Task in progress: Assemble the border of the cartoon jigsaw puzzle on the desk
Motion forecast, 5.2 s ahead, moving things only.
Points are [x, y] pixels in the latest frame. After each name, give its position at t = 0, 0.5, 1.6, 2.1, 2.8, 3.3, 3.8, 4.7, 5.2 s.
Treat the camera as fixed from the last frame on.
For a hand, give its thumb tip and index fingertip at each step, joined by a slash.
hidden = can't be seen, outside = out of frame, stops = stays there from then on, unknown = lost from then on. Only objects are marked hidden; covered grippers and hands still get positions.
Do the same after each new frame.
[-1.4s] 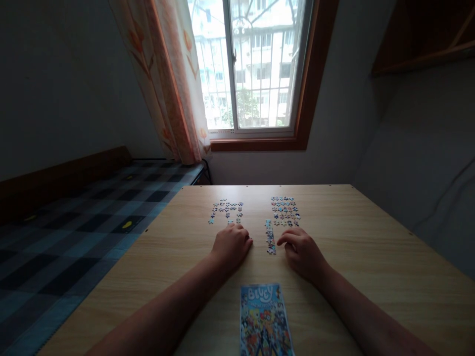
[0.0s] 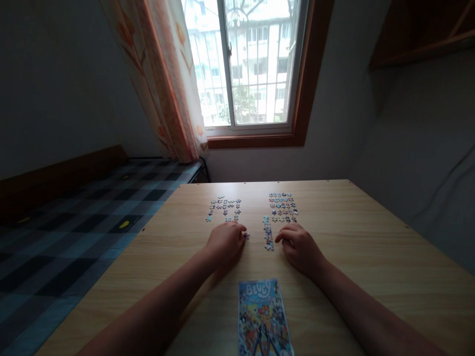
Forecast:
pink and purple jigsaw piece: [246, 235] [247, 236] [272, 248] stops
left hand: [243, 237]/[245, 236] [250, 239]/[248, 238] [272, 248]/[273, 244] [271, 251]/[271, 244] [273, 253]/[274, 251] [269, 248]/[268, 244] [273, 249]/[270, 242] [265, 246]/[256, 254] [265, 248]/[256, 256]
right hand: [286, 240]/[276, 246] [288, 238]/[278, 244] [282, 239]/[272, 242] [278, 240]/[271, 239] [276, 241]/[271, 241] [279, 240]/[271, 237] [282, 234]/[275, 233] [286, 234]/[278, 234] [283, 235]/[274, 228]

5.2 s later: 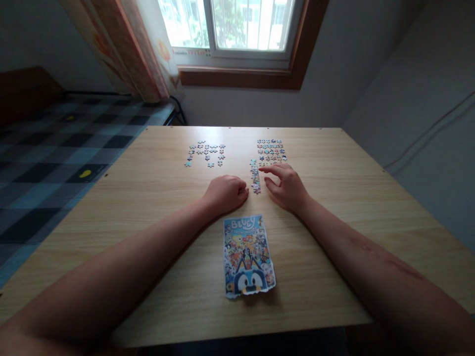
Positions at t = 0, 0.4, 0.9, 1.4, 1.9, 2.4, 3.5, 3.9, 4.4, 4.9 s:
dark multicolored jigsaw piece: [207, 157] [207, 157] [207, 157] [207, 157] [207, 157] [207, 157] [225, 184] [233, 195] [234, 195] [238, 197]
left hand: [247, 190]/[237, 198] [259, 201]/[237, 205] [254, 219]/[236, 209] [252, 199]/[236, 205] [242, 188]/[233, 198] [237, 180]/[229, 191] unknown
right hand: [266, 178]/[258, 171] [261, 206]/[284, 208] [262, 256]/[280, 243] [269, 177]/[285, 191] [279, 165]/[284, 185] [281, 164]/[281, 185] [280, 164]/[280, 184] [281, 164]/[281, 185] [272, 173]/[275, 190] [266, 185]/[256, 184]

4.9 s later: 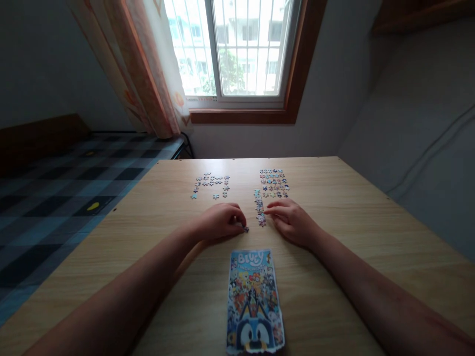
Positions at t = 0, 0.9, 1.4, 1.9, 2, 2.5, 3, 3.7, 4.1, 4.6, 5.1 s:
dark multicolored jigsaw piece: [246, 229] [261, 225] stops
left hand: [242, 230]/[246, 228] [260, 227]/[262, 228] [259, 226]/[260, 226] [259, 225]/[256, 227] [259, 224]/[255, 227] [258, 224]/[253, 223] [260, 225]/[247, 226] [259, 224]/[245, 227] [254, 221]/[245, 228] [257, 214]/[248, 220] [254, 217]/[247, 223]
right hand: [273, 216]/[263, 216] [264, 222]/[262, 219] [265, 221]/[262, 217] [270, 213]/[268, 216] [270, 213]/[269, 217] [271, 215]/[271, 219] [271, 213]/[271, 220] [273, 209]/[275, 218] [272, 210]/[275, 220] [271, 203]/[274, 211] [271, 188]/[273, 195]

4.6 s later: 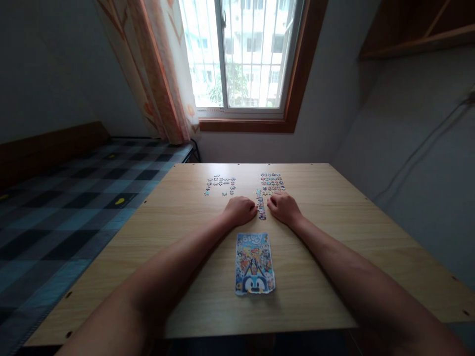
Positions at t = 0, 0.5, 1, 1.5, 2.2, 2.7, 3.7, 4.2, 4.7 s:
left hand: [257, 207]/[250, 213] [255, 210]/[249, 215] [253, 210]/[247, 216] [249, 207]/[243, 213] [241, 207]/[237, 217] [224, 193]/[220, 189] [222, 196]/[220, 199] [209, 176]/[210, 177] [211, 178]/[211, 177]
right hand: [269, 199]/[272, 206] [269, 188]/[271, 193] [274, 179]/[272, 182] [269, 184]/[264, 183] [269, 187]/[263, 187] stops

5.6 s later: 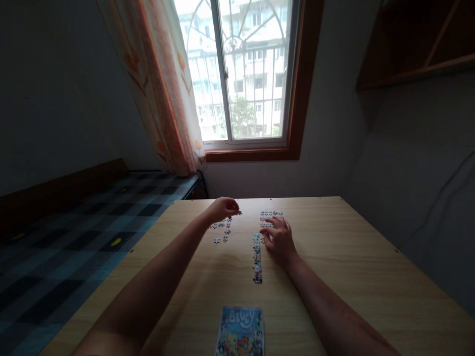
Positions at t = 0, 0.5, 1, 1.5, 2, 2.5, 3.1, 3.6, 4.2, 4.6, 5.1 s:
pale blue jigsaw edge piece: [240, 213] [252, 232] [251, 232] [252, 234] stops
light blue jigsaw piece: [217, 240] [217, 240] [217, 240] [217, 240] [217, 240] [217, 240] [217, 240] [218, 241] [214, 243] [214, 243] [247, 234]
left hand: [237, 214]/[238, 213] [252, 232]/[252, 230] [252, 232]/[252, 233] [251, 232]/[252, 233] [251, 233]/[252, 233] [235, 210]/[236, 213] [216, 244]/[218, 238] [216, 245]/[217, 242] [214, 247]/[213, 246] [212, 245]/[214, 242] [248, 234]/[249, 232]
right hand: [266, 235]/[260, 234] [261, 240]/[255, 234] [260, 240]/[255, 237] [260, 240]/[255, 236] [261, 237]/[256, 231] [262, 235]/[258, 233] [262, 235]/[259, 233] [259, 238]/[255, 235] stops

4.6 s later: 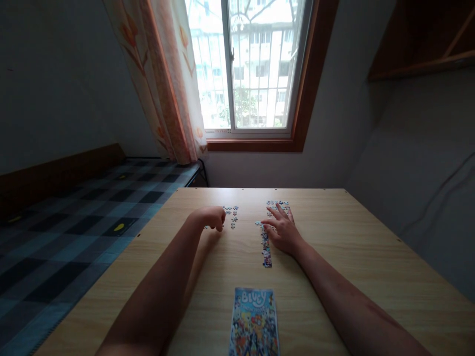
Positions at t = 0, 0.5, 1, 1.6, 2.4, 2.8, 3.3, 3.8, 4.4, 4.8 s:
light blue jigsaw piece: [222, 228] [254, 220] stops
blue and white jigsaw piece: [228, 208] [228, 208] [228, 208] [228, 208] [228, 208] [228, 208] [231, 206] [247, 222] stops
left hand: [219, 230]/[221, 228] [254, 221]/[255, 220] [253, 220]/[253, 219] [252, 216]/[253, 216] [209, 213]/[205, 211] [224, 208]/[228, 208] [233, 210]/[234, 205] [245, 220]/[249, 223] [249, 227]/[245, 225] [245, 223]/[247, 224]

